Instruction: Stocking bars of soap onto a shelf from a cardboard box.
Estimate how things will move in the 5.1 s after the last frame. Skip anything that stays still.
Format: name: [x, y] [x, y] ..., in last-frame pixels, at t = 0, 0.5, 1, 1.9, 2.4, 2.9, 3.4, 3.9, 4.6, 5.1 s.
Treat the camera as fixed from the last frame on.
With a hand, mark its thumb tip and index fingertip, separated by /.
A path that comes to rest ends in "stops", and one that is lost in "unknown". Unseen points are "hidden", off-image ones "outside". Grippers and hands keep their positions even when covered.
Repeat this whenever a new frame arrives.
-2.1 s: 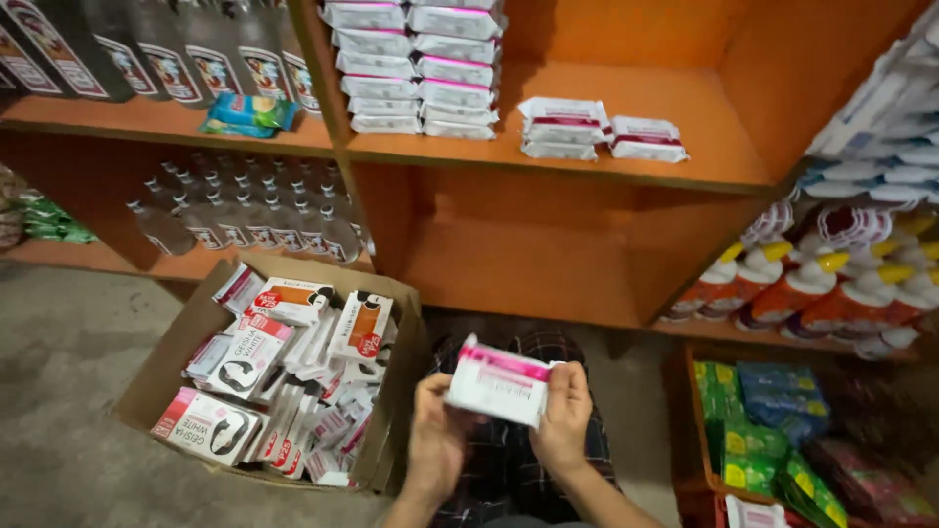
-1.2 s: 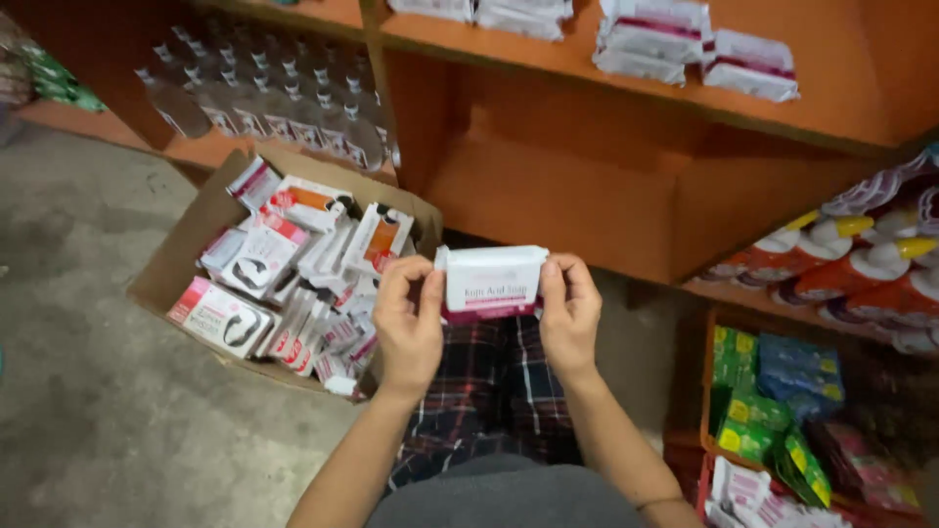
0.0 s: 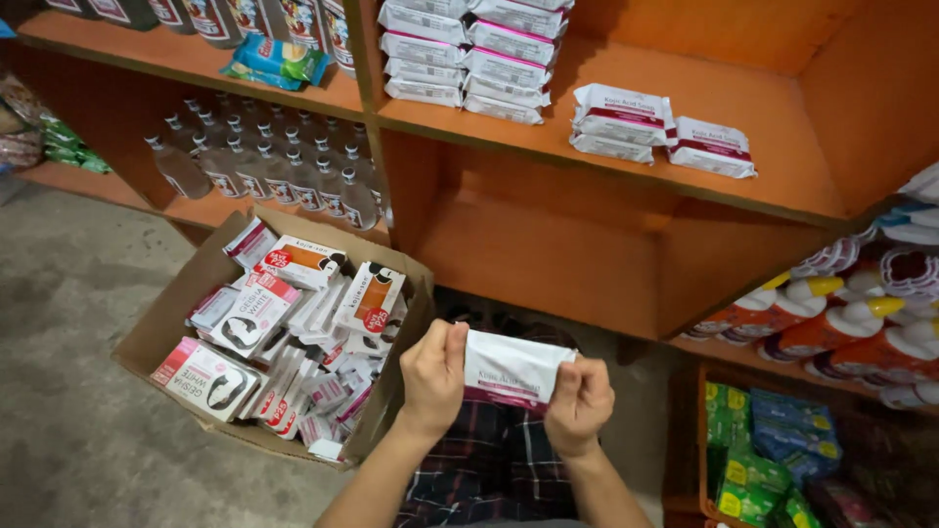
white and maroon soap packet: [514, 371] [534, 367] [604, 332] [768, 132] stops
white and maroon soap packet: [624, 113] [624, 113] [624, 113] [624, 113] [620, 112] [655, 116] [586, 132] [589, 132] [574, 113] [574, 114]
white and maroon soap packet: [613, 147] [613, 147] [613, 147] [613, 147] [611, 142] [667, 136] [667, 136] [666, 145] [660, 136] [660, 136]
left hand: [462, 326]/[455, 346] [498, 341]/[491, 355] [590, 299]/[577, 313] [566, 125]/[569, 112] [587, 146]/[592, 111] [612, 130]/[620, 112] [542, 150]/[548, 126] [569, 164]/[578, 133] [565, 148]/[567, 133] [582, 178]/[590, 149]
right hand: [572, 360]/[565, 365] [589, 343]/[585, 361] [665, 305]/[655, 316] [801, 71]/[821, 82] [636, 155]/[643, 106] [677, 140]/[686, 110] [609, 155]/[612, 141] [663, 160]/[683, 131] [695, 175]/[710, 169] [666, 168]/[670, 157]

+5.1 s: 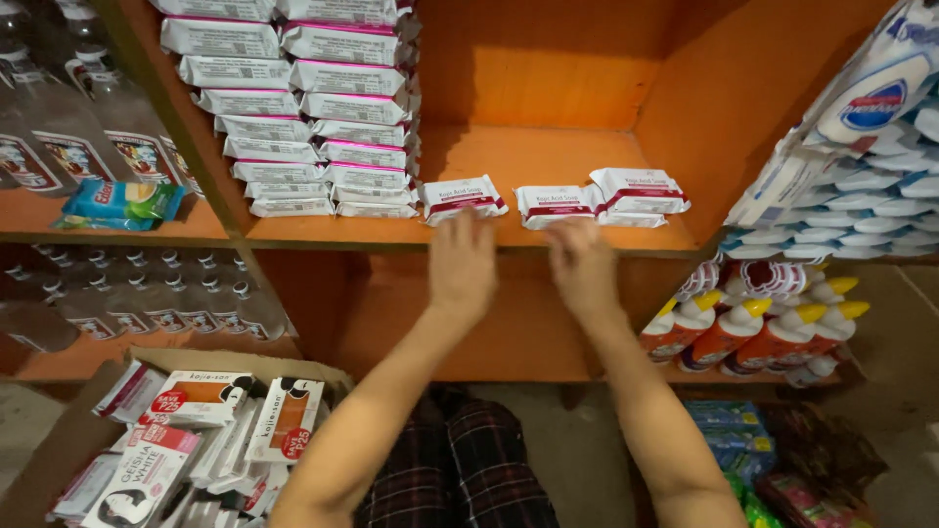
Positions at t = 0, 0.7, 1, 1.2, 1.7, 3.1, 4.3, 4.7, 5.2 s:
white and maroon soap packet: [462, 198] [466, 153] [459, 130] [457, 120] [455, 118] [466, 104] stops
white and maroon soap packet: [558, 205] [558, 205] [558, 205] [558, 205] [558, 205] [530, 193] [478, 117] [457, 107] [450, 111]
left hand: [483, 255]/[485, 227] [465, 194]/[460, 173] [463, 175]/[461, 148] [461, 167]/[452, 143] [463, 154]/[454, 145] [497, 182]/[496, 173] [459, 146]/[459, 126] [459, 134]/[447, 114] [453, 159]/[454, 147]
right hand: [554, 236]/[555, 225] [480, 196]/[477, 177] [472, 164]/[464, 147] [473, 158]/[461, 139] [475, 149]/[465, 140] [565, 213]/[561, 200] [506, 132]/[505, 119] [481, 125]/[482, 113] [477, 134]/[476, 122]

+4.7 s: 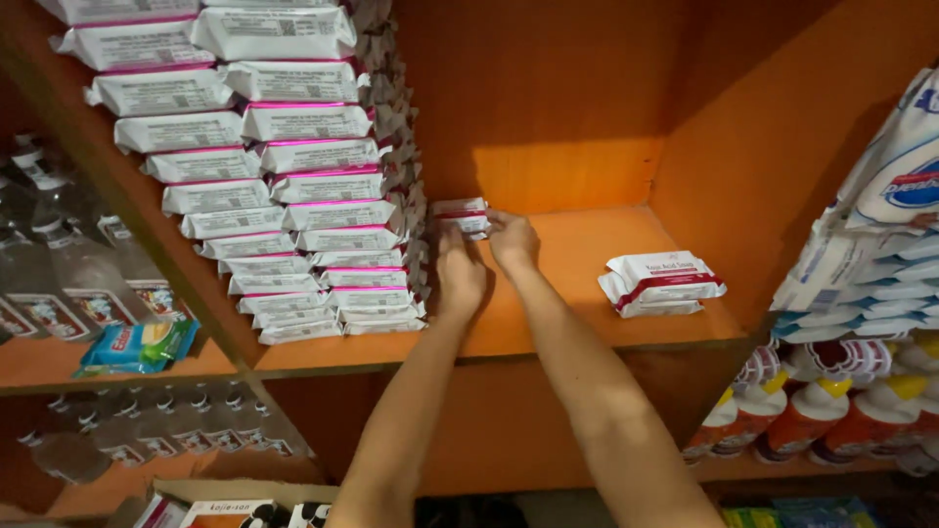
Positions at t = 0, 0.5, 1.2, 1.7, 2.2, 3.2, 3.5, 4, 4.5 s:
white and maroon soap packet: [663, 277] [663, 277] [663, 277] [669, 281] [622, 271] [458, 193] [460, 197] [460, 199] [450, 200]
left hand: [465, 241]/[451, 223] [463, 262]/[463, 249] [496, 265]/[486, 249] [623, 342]/[635, 292] [586, 314]/[585, 266] [464, 253]/[446, 228] [465, 255]/[446, 223] [472, 262]/[444, 220] [550, 313]/[566, 281]
right hand: [488, 227]/[488, 214] [486, 234]/[484, 222] [499, 226]/[499, 216] [710, 314]/[732, 279] [663, 284]/[672, 262] [488, 210]/[487, 198] [488, 217]/[486, 198] [488, 226]/[486, 203] [659, 311]/[651, 301]

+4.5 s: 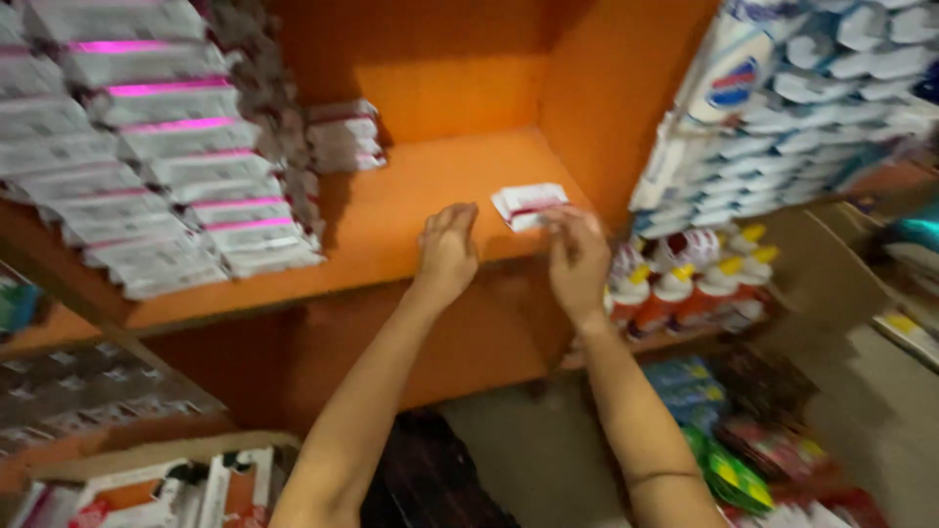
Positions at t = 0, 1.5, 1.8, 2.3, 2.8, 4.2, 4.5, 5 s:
white and maroon soap packet: [531, 205] [450, 186] [395, 139] [366, 112] [353, 110] [348, 112] [345, 113] [315, 155]
left hand: [461, 240]/[473, 207] [420, 208]/[415, 183] [384, 185]/[361, 151] [374, 178]/[353, 149] [369, 173]/[332, 136] [383, 164]/[349, 131] [376, 173]/[345, 133] [349, 357]/[352, 298]
right hand: [552, 225]/[545, 216] [484, 185]/[484, 190] [432, 141]/[433, 144] [392, 121]/[398, 110] [377, 121]/[390, 108] [381, 132]/[379, 105] [387, 125]/[377, 104] [390, 190]/[389, 167]

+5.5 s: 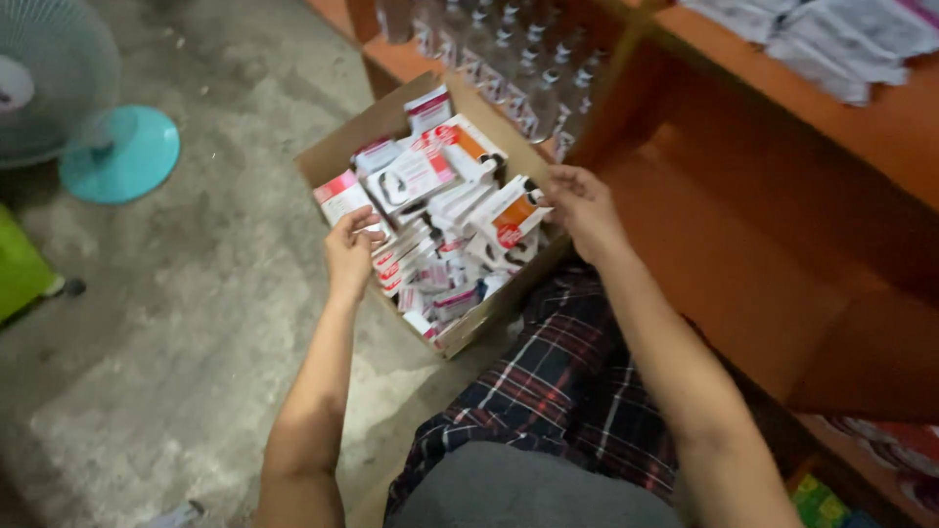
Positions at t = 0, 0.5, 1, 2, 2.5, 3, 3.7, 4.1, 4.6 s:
white and bright pink soap packet: [376, 155] [376, 155] [376, 155] [383, 141] [374, 145] [475, 194] [496, 221] [509, 217] [517, 218]
left hand: [366, 235]/[371, 209] [438, 223]/[441, 217] [482, 246]/[471, 240] [385, 146]/[361, 153] [380, 147]/[348, 142] [459, 217]/[443, 189] [460, 214]/[456, 214] [472, 207]/[471, 209] [480, 194]/[477, 199]
right hand: [553, 185]/[551, 173] [540, 196]/[538, 195] [548, 207]/[545, 210] [520, 186]/[526, 176] [523, 185]/[526, 177] [514, 192]/[506, 186] [536, 210]/[535, 212] [554, 201]/[554, 207] [558, 201]/[558, 202]

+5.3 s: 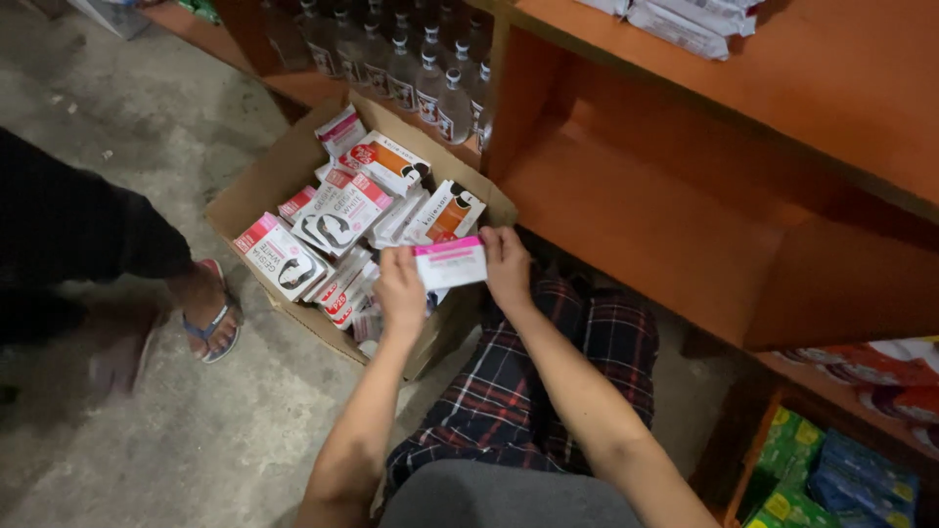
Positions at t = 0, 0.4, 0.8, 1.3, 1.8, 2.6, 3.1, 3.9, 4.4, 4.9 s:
white and bright pink soap packet: [450, 263] [456, 267] [463, 271] [468, 268] [466, 266] [476, 263] [477, 247] [480, 237] [480, 239] [490, 252]
left hand: [404, 248]/[405, 253] [421, 254]/[412, 267] [420, 251]/[420, 268] [435, 250]/[428, 259] [417, 244]/[431, 254] [439, 246]/[436, 263] [407, 243]/[424, 250] [447, 234]/[444, 230] stops
right hand: [487, 229]/[484, 238] [487, 233]/[484, 239] [498, 228]/[486, 238] [498, 225]/[492, 243] [507, 225]/[493, 233] [511, 225]/[503, 238] [522, 223]/[511, 230] [522, 215]/[498, 212] [523, 219]/[512, 223] [540, 234]/[533, 238]

